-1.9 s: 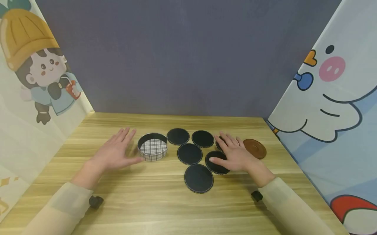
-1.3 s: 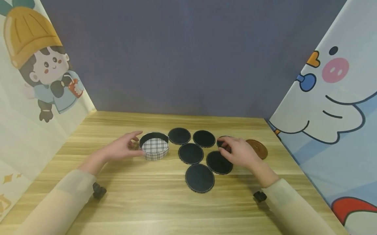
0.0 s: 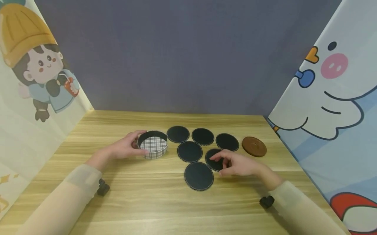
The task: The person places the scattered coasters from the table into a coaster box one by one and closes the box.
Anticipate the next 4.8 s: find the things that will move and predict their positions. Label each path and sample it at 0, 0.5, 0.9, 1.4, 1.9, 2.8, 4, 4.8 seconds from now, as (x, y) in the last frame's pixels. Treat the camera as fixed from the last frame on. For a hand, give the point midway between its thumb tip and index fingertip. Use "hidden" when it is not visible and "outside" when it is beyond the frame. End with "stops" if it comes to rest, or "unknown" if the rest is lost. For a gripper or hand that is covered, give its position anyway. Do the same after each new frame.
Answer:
round black coaster: (199, 176) (199, 176) (198, 177) (195, 181) (187, 183) (187, 184) (186, 163) (175, 147)
right hand: (217, 168) (204, 175) (203, 178) (199, 180) (196, 183) (187, 187) (185, 165) (173, 150)

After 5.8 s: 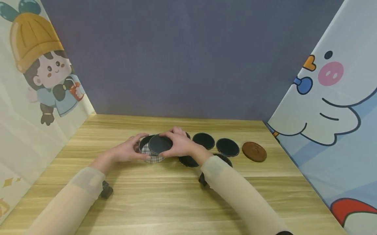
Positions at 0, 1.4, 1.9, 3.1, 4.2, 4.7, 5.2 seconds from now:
round black coaster: (224, 160) (224, 160) (224, 160) (224, 160) (221, 164) (220, 169) (217, 172)
right hand: (159, 146) (152, 146) (152, 146) (199, 156) (225, 170) (223, 175) (220, 179)

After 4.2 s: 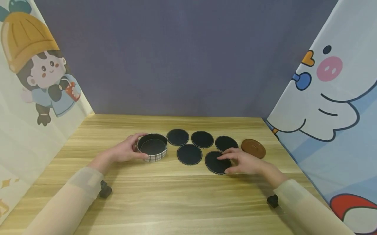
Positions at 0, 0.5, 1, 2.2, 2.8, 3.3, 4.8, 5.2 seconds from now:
round black coaster: (218, 163) (216, 167) (213, 170) (209, 176) (209, 176) (209, 176) (208, 171) (204, 164)
right hand: (224, 167) (222, 172) (219, 177) (216, 179) (210, 178) (209, 178) (209, 172) (205, 165)

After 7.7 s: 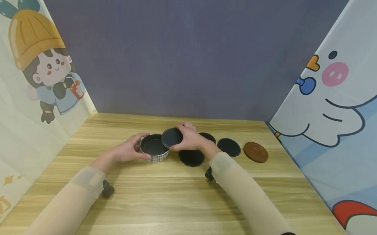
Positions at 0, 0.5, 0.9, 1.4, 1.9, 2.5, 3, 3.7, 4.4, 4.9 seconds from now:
round black coaster: (172, 138) (161, 140) (156, 143) (153, 145) (153, 145) (153, 145) stops
right hand: (173, 137) (163, 139) (157, 143) (152, 145) (150, 145) (151, 146) (162, 144) (185, 154) (193, 160) (193, 161)

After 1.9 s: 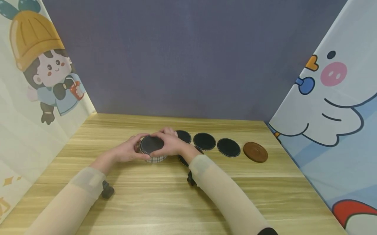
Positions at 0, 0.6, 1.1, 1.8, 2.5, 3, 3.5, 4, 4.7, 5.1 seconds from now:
round black coaster: (183, 160) (183, 160) (183, 160) (183, 160) (195, 157) (196, 156) (195, 155) (197, 156) (200, 167) (200, 169)
right hand: (150, 145) (151, 146) (162, 145) (185, 154) (193, 160) (193, 161) (193, 161) (191, 160) (193, 169) (194, 172)

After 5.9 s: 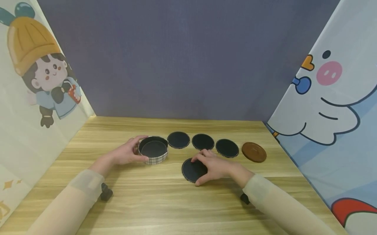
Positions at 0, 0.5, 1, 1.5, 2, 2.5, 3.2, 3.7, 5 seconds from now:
round black coaster: (194, 170) (195, 170) (195, 171) (195, 171) (194, 166) (187, 158) (179, 149) (171, 146) (154, 146)
right hand: (194, 174) (196, 172) (194, 172) (194, 172) (193, 166) (186, 158) (178, 149) (170, 145) (153, 146)

